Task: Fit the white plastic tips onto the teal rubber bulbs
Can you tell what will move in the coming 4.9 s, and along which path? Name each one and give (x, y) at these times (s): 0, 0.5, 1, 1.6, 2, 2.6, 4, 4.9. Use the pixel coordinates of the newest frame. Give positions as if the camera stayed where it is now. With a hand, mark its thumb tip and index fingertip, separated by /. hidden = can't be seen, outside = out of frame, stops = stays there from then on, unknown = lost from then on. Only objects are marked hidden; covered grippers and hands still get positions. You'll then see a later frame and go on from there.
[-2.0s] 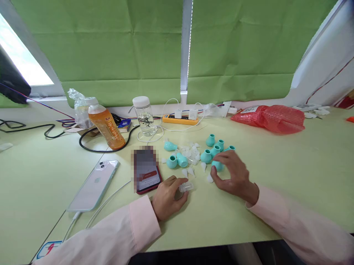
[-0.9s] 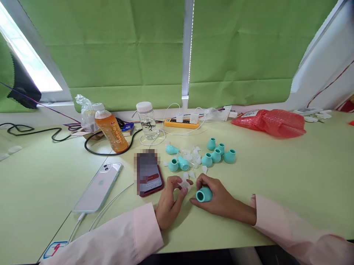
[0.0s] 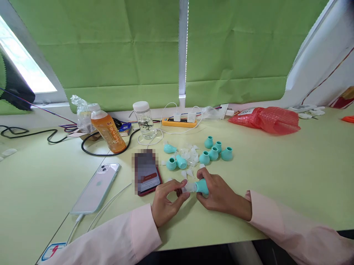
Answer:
teal rubber bulb: (202, 187) (205, 191) (205, 191) (200, 192) (172, 192) (180, 195) (184, 199) (183, 197)
clear plastic connector: (190, 188) (191, 190) (191, 191) (184, 184) (175, 182) (188, 187) (192, 193) (191, 189)
white plastic tip: (202, 166) (202, 166) (202, 166) (202, 166) (202, 166) (202, 167) (198, 188) (195, 185)
left hand: (189, 193)/(188, 185) (191, 195)/(192, 185) (191, 197)/(195, 190) (188, 191)/(189, 181) (181, 187)/(184, 183) (191, 192)/(191, 191) (197, 195)/(198, 196) (193, 195)/(195, 182)
right hand: (201, 190)/(198, 181) (204, 194)/(197, 187) (205, 202)/(198, 188) (197, 204)/(194, 187) (201, 190)/(194, 177) (209, 167)/(209, 173) (204, 192)/(198, 190) (200, 183)/(199, 182)

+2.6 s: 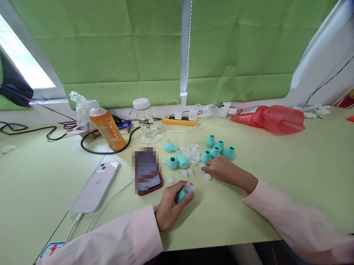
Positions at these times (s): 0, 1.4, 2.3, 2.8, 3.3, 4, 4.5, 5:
teal rubber bulb: (181, 195) (184, 200) (183, 198) (241, 137) (231, 144) stops
clear plastic connector: (189, 188) (193, 193) (192, 190) (245, 126) (242, 129) (237, 135) stops
white plastic tip: (204, 166) (200, 189) (196, 186) (248, 122) (245, 125) (240, 131) stops
white plastic tip: (207, 177) (207, 177) (207, 177) (207, 177) (207, 177) (197, 177) (193, 182) (193, 182)
left hand: (192, 192)/(192, 191) (198, 196)/(199, 197) (194, 196)/(197, 182) (191, 194)/(198, 195) (193, 200)/(201, 202) (191, 198)/(198, 198) (189, 192)/(195, 193) (190, 192)/(196, 193)
right hand: (211, 167)/(210, 173) (205, 193)/(199, 190) (202, 183)/(201, 182) (247, 119)/(249, 122) (225, 136)/(226, 132) (199, 180)/(195, 177) (195, 173)/(190, 167) (193, 158)/(186, 159)

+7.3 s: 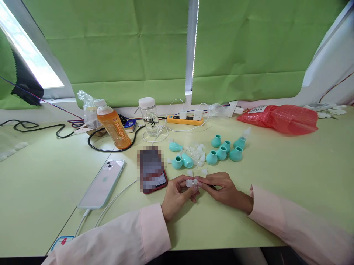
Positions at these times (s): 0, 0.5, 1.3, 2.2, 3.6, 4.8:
teal rubber bulb: (188, 161) (188, 161) (188, 161) (188, 161) (187, 160) (213, 184)
clear plastic connector: (191, 183) (190, 183) (194, 187) (192, 186) (194, 183) (196, 192)
left hand: (201, 187)/(199, 183) (200, 188)/(199, 183) (203, 192)/(202, 185) (199, 190)/(198, 183) (198, 187)/(197, 182) (204, 194)/(202, 193)
right hand: (201, 185)/(194, 181) (201, 188)/(192, 182) (196, 183)/(201, 191) (207, 169)/(202, 160) (194, 165)/(186, 158) (211, 192)/(204, 182)

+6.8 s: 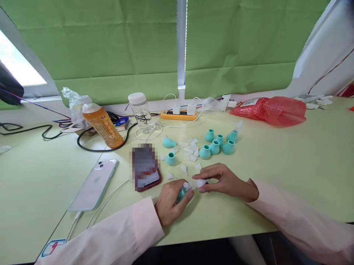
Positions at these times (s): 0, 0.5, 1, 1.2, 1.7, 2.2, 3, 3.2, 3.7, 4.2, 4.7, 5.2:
teal rubber bulb: (181, 194) (187, 197) (190, 198) (189, 197) (217, 148) (198, 133) stops
clear plastic connector: (189, 186) (194, 192) (196, 193) (194, 191) (230, 133) (199, 124) stops
clear plastic connector: hidden hidden hidden hidden hidden hidden hidden hidden (186, 176) (188, 187) (189, 186) (187, 185)
white plastic tip: (201, 183) (202, 190) (202, 191) (202, 189) (240, 124) (200, 119) stops
left hand: (193, 190)/(189, 198) (199, 197)/(194, 200) (201, 198)/(195, 201) (199, 196)/(195, 199) (195, 197)/(201, 184) (182, 188)/(184, 182) (189, 182)/(191, 177) (190, 183)/(193, 178) (189, 180)/(187, 168) (187, 189)/(187, 187) (191, 190)/(191, 184) (191, 188)/(185, 186)
right hand: (201, 192)/(193, 181) (202, 197)/(194, 192) (203, 199)/(198, 199) (200, 198)/(191, 191) (229, 123)/(229, 131) (198, 120)/(203, 124) (192, 162)/(188, 162) (190, 161)/(187, 161) (191, 176)/(186, 170) (192, 164)/(190, 164) (192, 180)/(185, 180) (193, 186)/(183, 184)

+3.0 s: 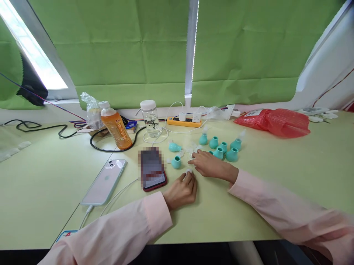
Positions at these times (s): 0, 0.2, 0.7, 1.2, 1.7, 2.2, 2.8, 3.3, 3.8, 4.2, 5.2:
teal rubber bulb: (210, 153) (210, 153) (210, 153) (210, 153) (210, 153) (210, 153) (210, 153) (210, 153) (209, 173) (207, 182) (206, 186)
clear plastic connector: hidden hidden (191, 178) (192, 189) (193, 189) (191, 187) (192, 187) (191, 184) (185, 179) (193, 185) (193, 185)
left hand: (193, 185)/(195, 180) (194, 185)/(197, 181) (194, 182)/(192, 171) (191, 191)/(191, 189) (195, 193)/(195, 187) (195, 191)/(189, 188) (194, 190)/(190, 187) (191, 186)/(192, 182) (187, 182)/(188, 175) (193, 188)/(195, 183) (196, 190)/(199, 181)
right hand: (197, 166)/(192, 166) (194, 165)/(191, 166) (196, 178)/(191, 172) (196, 169)/(194, 168) (196, 183)/(190, 182) (197, 188)/(188, 186) (198, 192)/(189, 181) (208, 160)/(212, 150) (210, 180)/(209, 176) (206, 182)/(201, 181) (200, 194)/(202, 188)

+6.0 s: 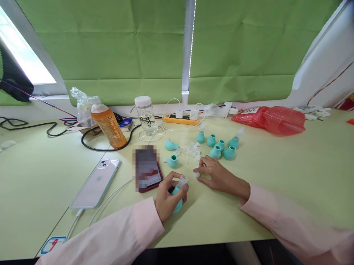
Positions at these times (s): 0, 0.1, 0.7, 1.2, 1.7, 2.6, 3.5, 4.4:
teal rubber bulb: (177, 200) (179, 200) (182, 197) (185, 202) (188, 205) (183, 138) stops
clear plastic connector: (182, 183) (184, 182) (192, 191) (193, 194) (194, 199) (183, 129) stops
white plastic tip: (196, 174) (196, 174) (202, 184) (200, 190) (201, 196) (184, 125) stops
left hand: (189, 183)/(185, 181) (191, 184)/(190, 183) (197, 197)/(194, 190) (195, 200)/(196, 192) (197, 203)/(198, 196) (181, 192)/(191, 187) (187, 188)/(195, 187) (187, 183)/(185, 177)
right hand: (199, 178)/(195, 175) (198, 178)/(196, 175) (203, 196)/(197, 184) (204, 198)/(194, 191) (204, 203)/(198, 201) (182, 126)/(186, 131) (192, 158)/(193, 155) (190, 165)/(185, 159)

